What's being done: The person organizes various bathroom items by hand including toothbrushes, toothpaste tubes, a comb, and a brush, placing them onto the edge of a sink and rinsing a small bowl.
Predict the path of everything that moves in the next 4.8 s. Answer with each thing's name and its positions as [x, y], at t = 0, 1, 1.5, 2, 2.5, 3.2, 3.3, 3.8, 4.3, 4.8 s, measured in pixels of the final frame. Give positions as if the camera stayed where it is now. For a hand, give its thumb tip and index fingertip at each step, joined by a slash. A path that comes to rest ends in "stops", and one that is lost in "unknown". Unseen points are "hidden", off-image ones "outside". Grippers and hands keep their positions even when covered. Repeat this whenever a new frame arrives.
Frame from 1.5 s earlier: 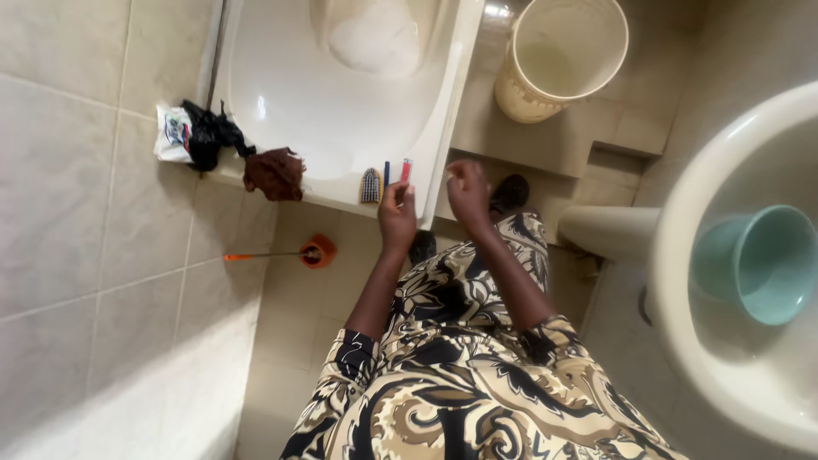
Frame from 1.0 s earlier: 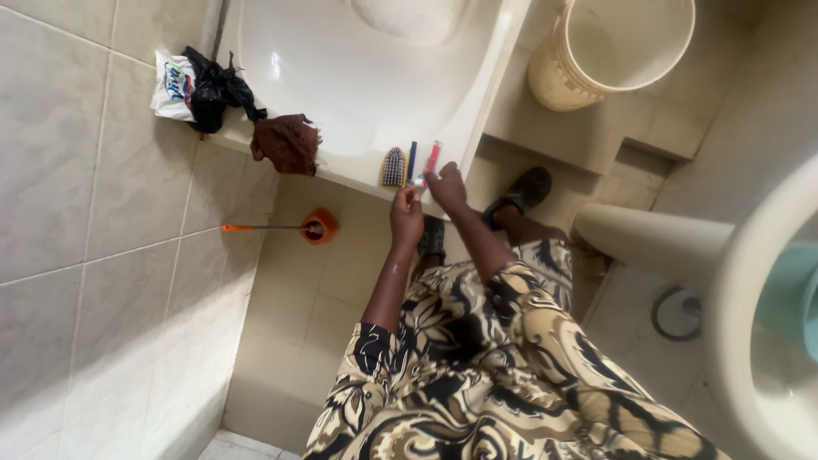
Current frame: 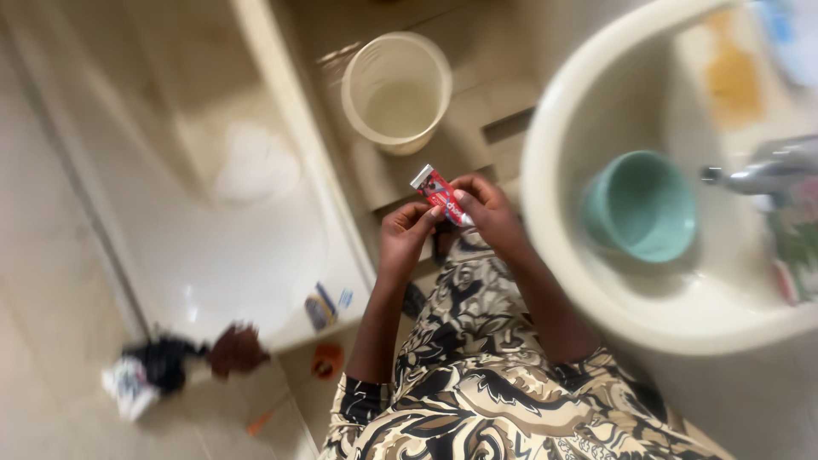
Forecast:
red toothpaste tube: [441, 195] [753, 54] [735, 65] [742, 63] stops
blue razor: [316, 299] [316, 299] [316, 299] [316, 299] [316, 299] [316, 299] [316, 299] [316, 301] [339, 292] [374, 257]
left hand: [435, 207]/[439, 208] [728, 58]/[724, 71] [715, 70]/[711, 79] [729, 55]/[727, 66] [703, 47]/[712, 53] [335, 241]/[345, 236] [312, 278]/[320, 274] [301, 339]/[307, 334] [302, 330]/[303, 327] [351, 283]/[350, 269]
right hand: [458, 194]/[449, 190] [806, 47]/outside [807, 48]/outside [795, 38]/[810, 25] [741, 51]/[748, 40] [364, 228]/[360, 222] [340, 259]/[336, 254] [334, 299]/[313, 288] [349, 281]/[337, 281] [391, 270]/[396, 264]

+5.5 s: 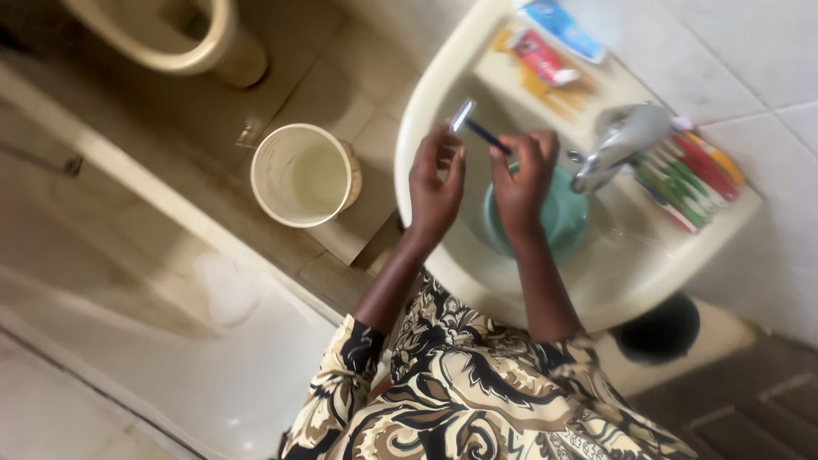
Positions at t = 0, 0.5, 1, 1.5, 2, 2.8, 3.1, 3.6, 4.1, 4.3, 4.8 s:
blue razor: [481, 130] [511, 75] [518, 74] stops
yellow scrub brush: [334, 396] [334, 396] [334, 396] [334, 396] [334, 396] [342, 389] [379, 316] [526, 98] [555, 36] [553, 57] [553, 57]
left hand: [462, 153]/[448, 123] [507, 100]/[503, 69] [503, 107]/[500, 79] [349, 263]/[352, 248] [321, 416]/[319, 409] [352, 402]/[341, 399] [385, 353]/[366, 331] [515, 122]/[506, 95] [540, 64]/[536, 31] [537, 95]/[537, 58] [489, 218]/[495, 191]
right hand: [491, 153]/[504, 145] [528, 86]/[541, 70] [517, 100]/[535, 75] [354, 277]/[348, 270] [323, 412]/[321, 405] [353, 405]/[351, 385] [389, 356]/[391, 324] [531, 124]/[556, 102] [554, 55]/[564, 58] [540, 125]/[563, 103] [564, 248]/[596, 240]

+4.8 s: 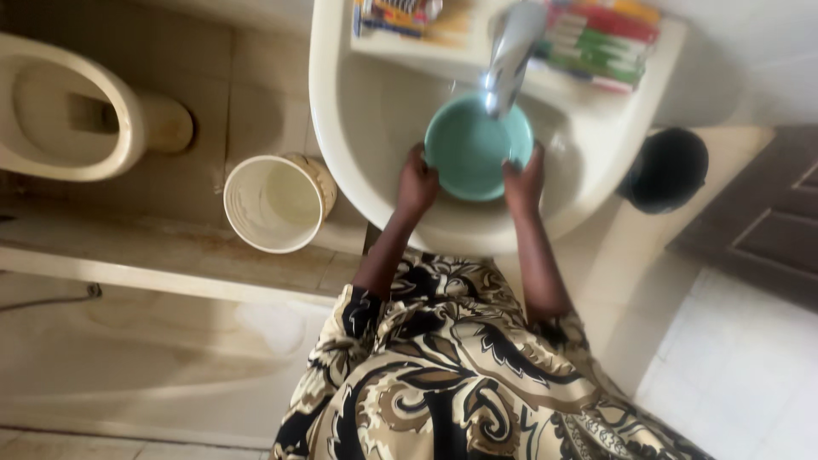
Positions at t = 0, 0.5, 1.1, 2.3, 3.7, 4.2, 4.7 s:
teal plastic bowl: [478, 147] [498, 153] [470, 134] [328, 237] [313, 424] [259, 395] [363, 248]
left hand: [431, 168]/[424, 140] [461, 182]/[461, 189] [434, 171]/[422, 155] [314, 286]/[298, 276] [320, 458]/[323, 449] [264, 444]/[237, 449] [327, 291]/[290, 265]
right hand: [510, 161]/[536, 139] [511, 133]/[536, 120] [512, 144]/[516, 115] [375, 244]/[355, 197] [275, 423]/[293, 389] [292, 377]/[264, 330] [427, 260]/[410, 209]

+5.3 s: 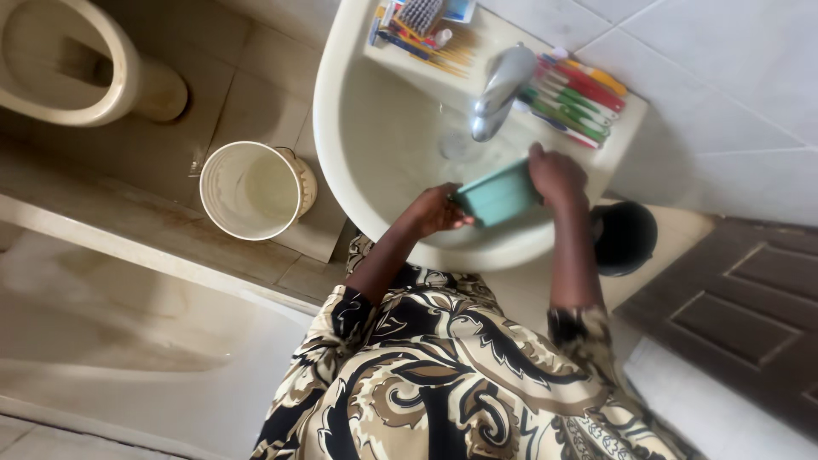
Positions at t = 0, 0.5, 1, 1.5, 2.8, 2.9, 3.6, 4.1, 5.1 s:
teal plastic bowl: [498, 192] [441, 149] [455, 178] [566, 221] [742, 311] [742, 313] [799, 321] [801, 299] [502, 175]
left hand: [455, 185]/[468, 198] [411, 181]/[401, 152] [412, 209]/[395, 161] [514, 244]/[502, 191] [752, 287]/[736, 269] [763, 285]/[737, 266] outside/[813, 291] [765, 298]/[748, 267] [456, 176]/[466, 183]
right hand: [539, 144]/[536, 174] [476, 155]/[473, 154] [493, 204]/[488, 177] [599, 265]/[596, 228] [758, 338]/[743, 325] [764, 339]/[740, 325] [810, 358]/[756, 324] [777, 342]/outside [517, 164]/[528, 125]

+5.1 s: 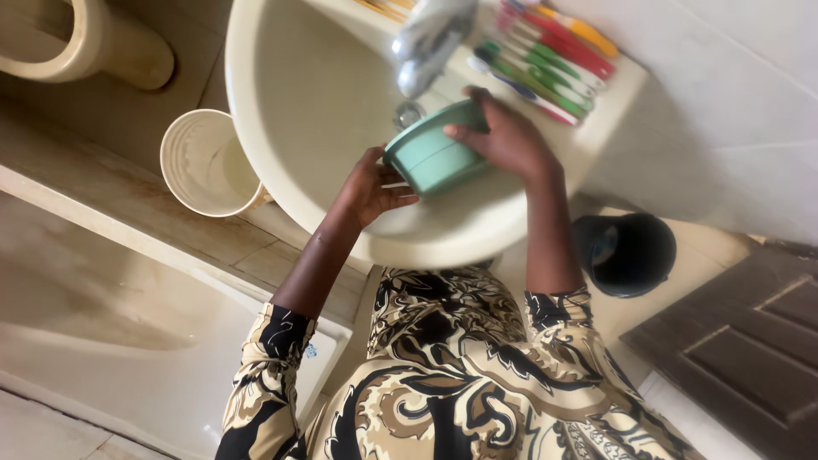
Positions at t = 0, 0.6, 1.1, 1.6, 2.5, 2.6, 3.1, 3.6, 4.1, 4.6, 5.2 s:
teal plastic bowl: [437, 148] [374, 107] [454, 167] [709, 274] [813, 369] outside outside outside [552, 202] [433, 154] [399, 121]
left hand: [382, 147]/[403, 160] [330, 143]/[321, 110] [394, 202]/[387, 167] [652, 284]/[652, 237] outside outside outside [798, 306]/[769, 266] [473, 227]/[464, 202] [383, 148]/[399, 156] [360, 154]/[344, 119]
right hand: [446, 131]/[466, 86] [420, 165]/[409, 136] [485, 232]/[495, 199] [674, 335]/[723, 314] outside/[793, 389] outside/[790, 385] outside/[788, 366] outside [576, 257]/[661, 186] [442, 134]/[468, 108] [431, 181]/[442, 156]

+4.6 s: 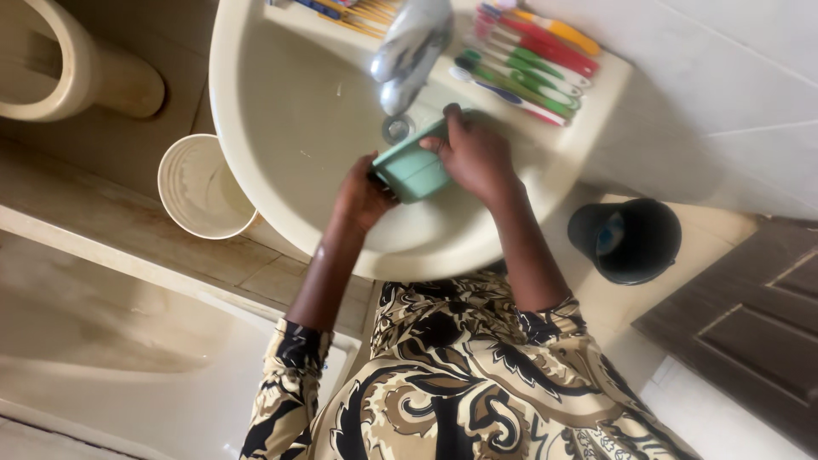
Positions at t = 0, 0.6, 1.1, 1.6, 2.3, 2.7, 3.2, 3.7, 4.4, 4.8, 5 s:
teal plastic bowl: [419, 162] [380, 134] [517, 203] [763, 300] outside outside outside [612, 230] [394, 153] [352, 117] [371, 144]
left hand: [370, 159]/[387, 165] [345, 170]/[327, 137] [469, 240]/[447, 197] [724, 290]/[708, 257] outside outside [794, 293]/[787, 280] [518, 250]/[513, 236] [349, 162]/[370, 168] [313, 150]/[301, 142] [324, 182]/[314, 174]
right hand: [425, 143]/[449, 115] [418, 191]/[427, 165] [538, 276]/[556, 250] [723, 358]/[759, 348] outside outside outside [623, 289]/[724, 234] [398, 124]/[419, 104] [396, 169]/[403, 135] [415, 199]/[421, 154]

